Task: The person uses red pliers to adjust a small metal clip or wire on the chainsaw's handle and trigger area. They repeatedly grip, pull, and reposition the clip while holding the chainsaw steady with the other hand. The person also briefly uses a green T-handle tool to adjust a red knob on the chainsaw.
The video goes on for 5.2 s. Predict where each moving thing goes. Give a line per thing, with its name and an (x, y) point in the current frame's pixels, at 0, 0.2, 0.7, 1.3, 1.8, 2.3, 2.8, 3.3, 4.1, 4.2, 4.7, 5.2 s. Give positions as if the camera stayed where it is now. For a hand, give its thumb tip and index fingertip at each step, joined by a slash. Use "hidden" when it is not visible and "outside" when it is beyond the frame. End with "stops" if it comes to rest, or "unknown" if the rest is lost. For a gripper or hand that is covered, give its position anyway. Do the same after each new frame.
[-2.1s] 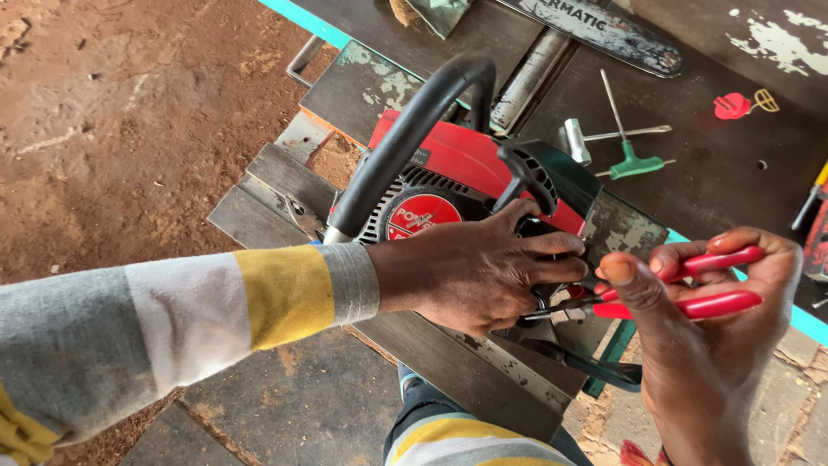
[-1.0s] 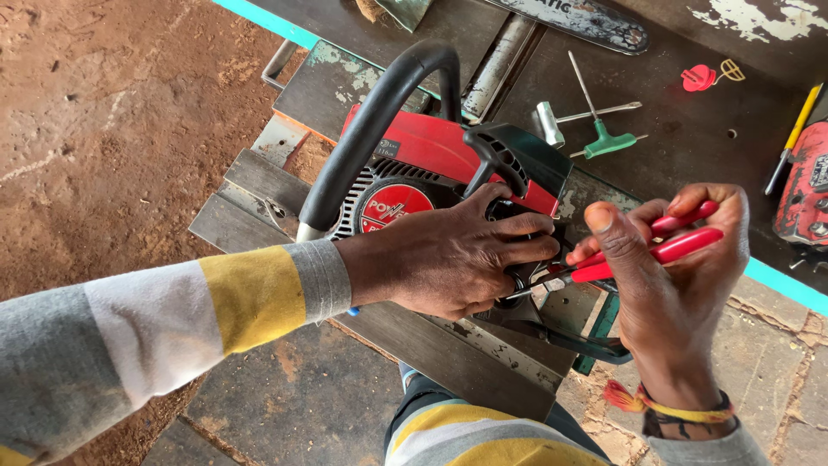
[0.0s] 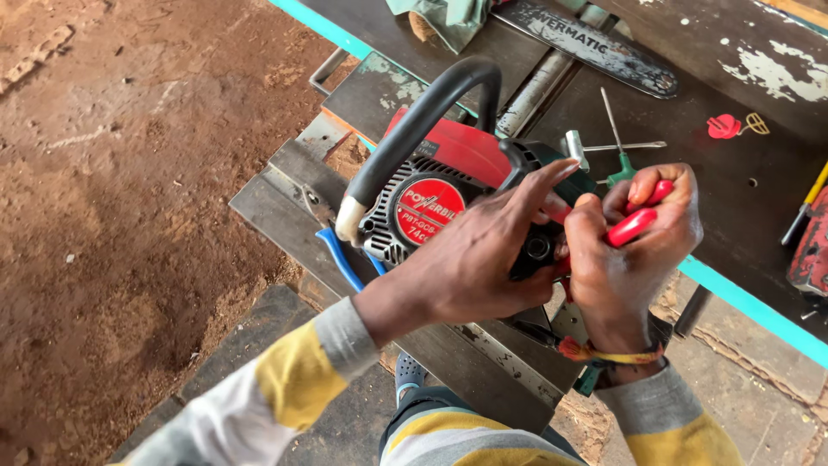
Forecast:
red-handled pliers: (613, 228) (596, 212) (534, 193) (602, 242) (605, 249) (615, 259) (575, 232) (634, 209) (662, 184) (673, 189) (668, 229) (683, 272)
red and black chainsaw body: (463, 192) (463, 192) (463, 192) (463, 192) (463, 192) (463, 192) (463, 192) (463, 192) (477, 175) (479, 178) (486, 187) (476, 188)
left hand: (552, 281)/(570, 161) (559, 280)/(591, 176) (532, 271)/(533, 196) (559, 279)/(584, 204) (561, 281)/(588, 205) (560, 282)/(605, 193) (529, 280)/(556, 193) (497, 321)/(498, 277) (485, 303)/(508, 245) (483, 287)/(510, 246) (478, 306)/(512, 249) (480, 277)/(517, 235)
right hand: (588, 198)/(625, 207) (563, 188)/(602, 196) (492, 179)/(542, 176) (578, 203)/(622, 212) (582, 208)/(625, 219) (590, 212)/(637, 225) (528, 205)/(590, 193) (661, 177)/(707, 151) (696, 172)/(727, 78) (711, 179)/(749, 82) (715, 218)/(774, 139) (748, 243)/(749, 164)

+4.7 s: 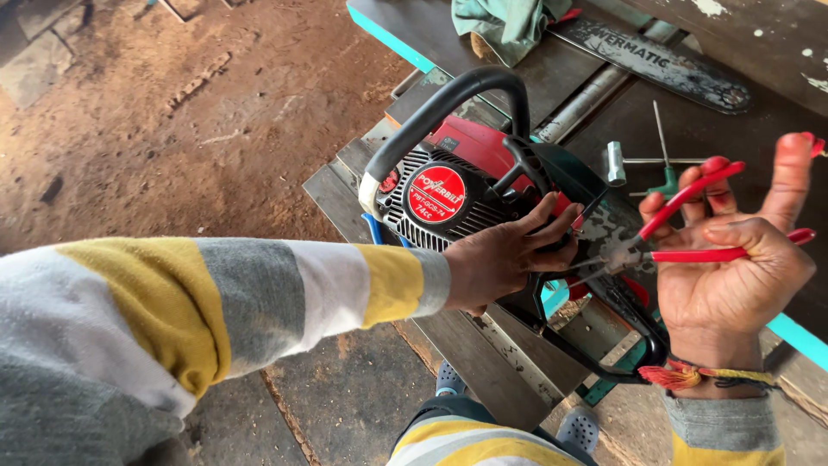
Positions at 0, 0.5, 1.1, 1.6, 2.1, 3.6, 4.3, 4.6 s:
red-handled pliers: (670, 241) (682, 287) (658, 253) (658, 254) (659, 274) (673, 264) (637, 228) (633, 200)
red and black chainsaw body: (479, 192) (473, 194) (472, 198) (475, 194) (462, 198) (477, 186) (462, 188) (455, 198)
left hand: (475, 311)/(514, 258) (482, 284)/(524, 245) (493, 293)/(563, 251) (496, 327)/(512, 261) (473, 333)/(530, 287) (481, 307)/(490, 273) (532, 271)/(536, 284) (521, 268)/(529, 303)
right hand: (715, 227)/(796, 143) (746, 254)/(761, 170) (725, 233)/(761, 167) (731, 247)/(779, 182) (724, 266)/(784, 197) (736, 242)/(772, 174) (682, 188)/(687, 123) (668, 156)/(668, 92)

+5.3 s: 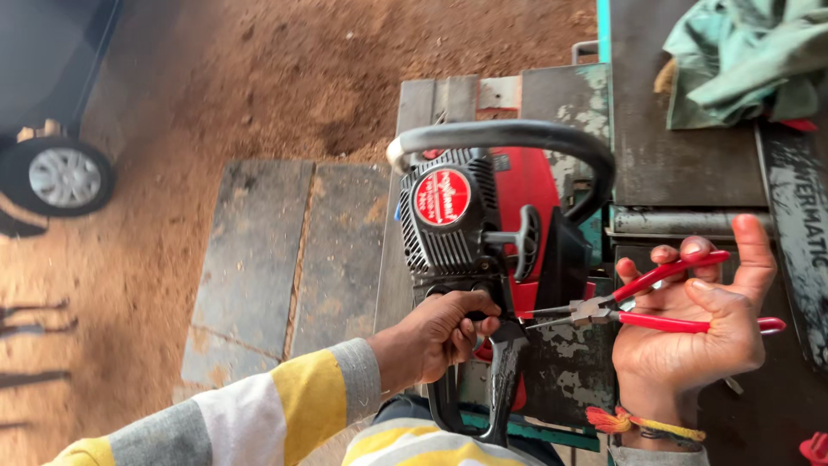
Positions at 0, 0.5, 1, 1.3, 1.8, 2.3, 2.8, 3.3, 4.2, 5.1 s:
red-handled pliers: (638, 303) (625, 296) (613, 298) (604, 305) (599, 318) (599, 313) (569, 343) (528, 399) (561, 392) (607, 452)
red and black chainsaw body: (481, 228) (478, 225) (490, 223) (487, 226) (489, 228) (492, 223) (489, 225) (460, 228) (468, 236) (492, 216)
left hand: (491, 305)/(485, 310) (472, 342)/(439, 318) (460, 337)/(429, 319) (456, 344)/(433, 314) (461, 336)/(435, 318) (458, 301)/(443, 302) (427, 324)/(423, 317) (491, 333)/(483, 358) (495, 330)/(476, 348) (479, 290)/(470, 292)
right hand: (697, 282)/(744, 222) (677, 271)/(731, 203) (666, 272)/(722, 192) (655, 276)/(717, 193) (646, 287)/(683, 191) (643, 298)/(697, 199) (612, 335)/(669, 241) (570, 408)/(691, 370) (621, 416)/(726, 349) (665, 464)/(730, 387)

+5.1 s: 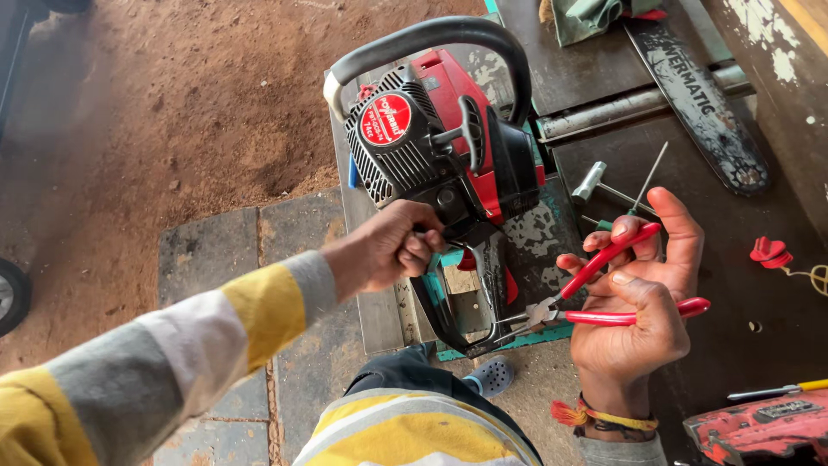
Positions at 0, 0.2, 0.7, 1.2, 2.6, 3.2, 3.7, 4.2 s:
red-handled pliers: (585, 298) (574, 298) (547, 261) (484, 207) (406, 213) (420, 211) (437, 210) (447, 213)
red and black chainsaw body: (430, 142) (428, 145) (429, 154) (416, 184) (368, 164) stops
left hand: (439, 227)/(431, 229) (418, 246)/(411, 254) (427, 279)/(426, 273) (460, 308)/(457, 295) (450, 286)/(438, 297) (455, 282)/(449, 300) (456, 294)/(449, 302) (423, 289)/(418, 255)
right hand: (630, 279)/(656, 199) (613, 277)/(635, 194) (583, 251)/(647, 165) (512, 186)/(511, 104) (417, 195)/(392, 123) (427, 194)/(390, 136) (435, 184)/(419, 124) (454, 192)/(441, 158)

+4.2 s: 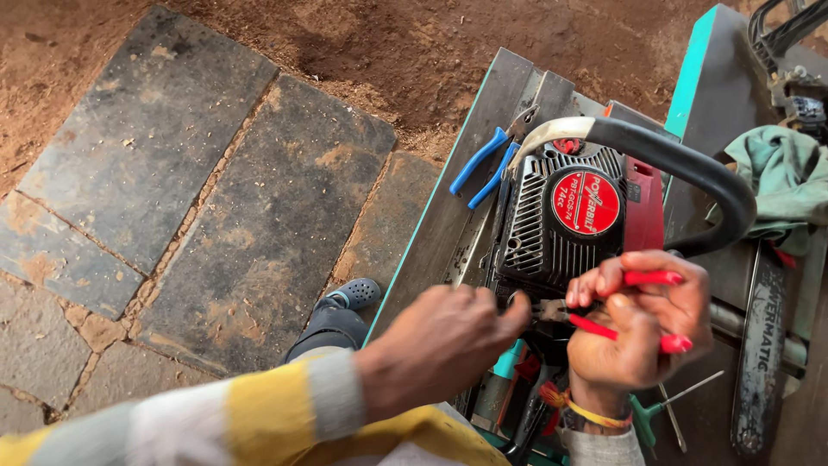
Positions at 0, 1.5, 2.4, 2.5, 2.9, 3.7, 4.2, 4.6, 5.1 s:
red-handled pliers: (595, 311) (547, 315) (531, 284) (516, 279) (488, 232) (509, 255) (560, 294) (609, 370) outside
red and black chainsaw body: (600, 236) (600, 236) (600, 236) (600, 236) (600, 236) (600, 236) (600, 236) (600, 236) (561, 252)
left hand: (492, 332)/(508, 298) (498, 329)/(548, 318) (514, 335)/(498, 316) (499, 332)/(490, 308) (502, 293)/(492, 284) (532, 313)/(511, 301) (602, 294)/(572, 346) (571, 283)/(593, 255) (432, 291)/(469, 298)
right hand: (621, 302)/(636, 267) (538, 275)/(551, 263) (440, 370)/(463, 364) (439, 355)/(466, 352) (458, 317)/(469, 322) (462, 340)/(465, 351) (490, 347)/(542, 363) (591, 371)/(624, 384) outside

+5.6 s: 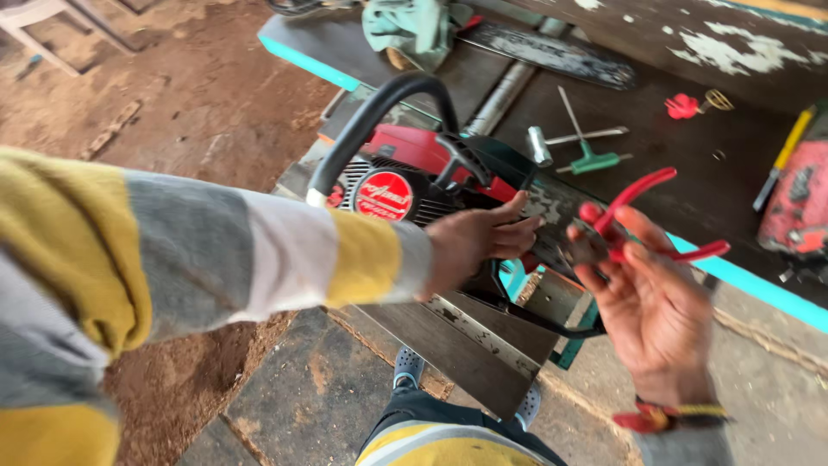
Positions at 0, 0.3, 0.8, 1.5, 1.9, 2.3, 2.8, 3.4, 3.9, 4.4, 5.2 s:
red-handled pliers: (621, 236) (625, 212) (593, 210) (602, 236) (612, 259) (623, 271) (599, 274) (590, 280) (567, 273) (545, 265) (553, 248)
left hand: (451, 268)/(528, 246) (439, 309)/(472, 260) (447, 310)/(482, 267) (443, 314)/(461, 269) (440, 301)/(444, 253) (455, 277)/(429, 262) (471, 265)/(471, 250) (456, 270)/(445, 259) (458, 262)/(460, 258) (459, 270)/(457, 266) (455, 275)/(457, 271)
right hand: (638, 254)/(628, 216) (647, 224)/(642, 192) (616, 214)/(608, 176) (624, 247)/(604, 207) (611, 280)/(617, 221) (599, 285)/(742, 225) (572, 285)/(710, 217) (564, 298)/(705, 229) (536, 282)/(666, 230) (523, 275)/(621, 215) (522, 250)/(625, 201)

